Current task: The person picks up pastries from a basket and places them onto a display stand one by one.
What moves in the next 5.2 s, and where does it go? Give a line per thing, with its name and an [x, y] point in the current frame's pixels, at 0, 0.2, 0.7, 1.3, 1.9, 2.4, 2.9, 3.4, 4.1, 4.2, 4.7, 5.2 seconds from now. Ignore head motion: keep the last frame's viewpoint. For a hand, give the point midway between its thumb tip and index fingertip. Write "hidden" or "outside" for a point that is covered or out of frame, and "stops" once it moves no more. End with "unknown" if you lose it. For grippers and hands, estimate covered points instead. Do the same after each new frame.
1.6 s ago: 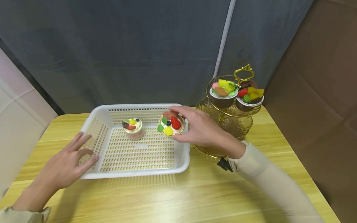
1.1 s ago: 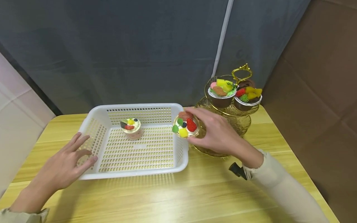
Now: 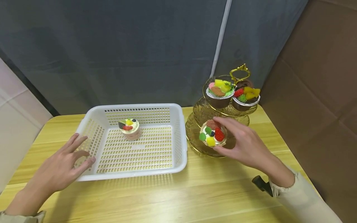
cream cupcake with strawberry and green leaves: [213, 134] [218, 135] [228, 132] [233, 125] stops
right hand: [206, 133] [212, 133] [221, 130] [226, 123] [226, 124] [234, 117] [251, 108] [251, 98] [202, 95] [190, 99] [146, 110] [128, 107]

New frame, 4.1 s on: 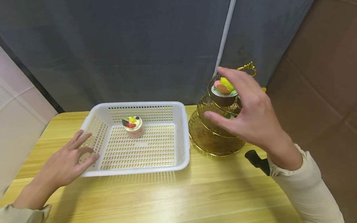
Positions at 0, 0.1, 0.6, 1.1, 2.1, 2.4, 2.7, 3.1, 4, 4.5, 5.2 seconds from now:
right hand: [204, 94] [191, 98] [148, 108] [131, 105] [124, 116] [126, 121] [125, 122] [125, 123] [126, 123] [126, 125] [124, 120]

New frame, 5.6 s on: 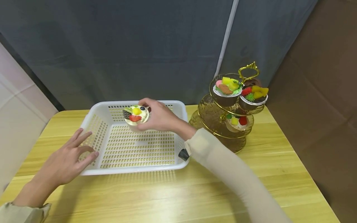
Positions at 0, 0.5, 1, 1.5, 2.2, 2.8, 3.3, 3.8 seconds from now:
cream cupcake with strawberry and chocolate wafer: [137, 116] [150, 117] [166, 117] [181, 120] [202, 121] [213, 120] [220, 120] [223, 116]
right hand: [130, 117] [143, 117] [160, 117] [175, 119] [195, 120] [206, 120] [212, 120] [214, 117]

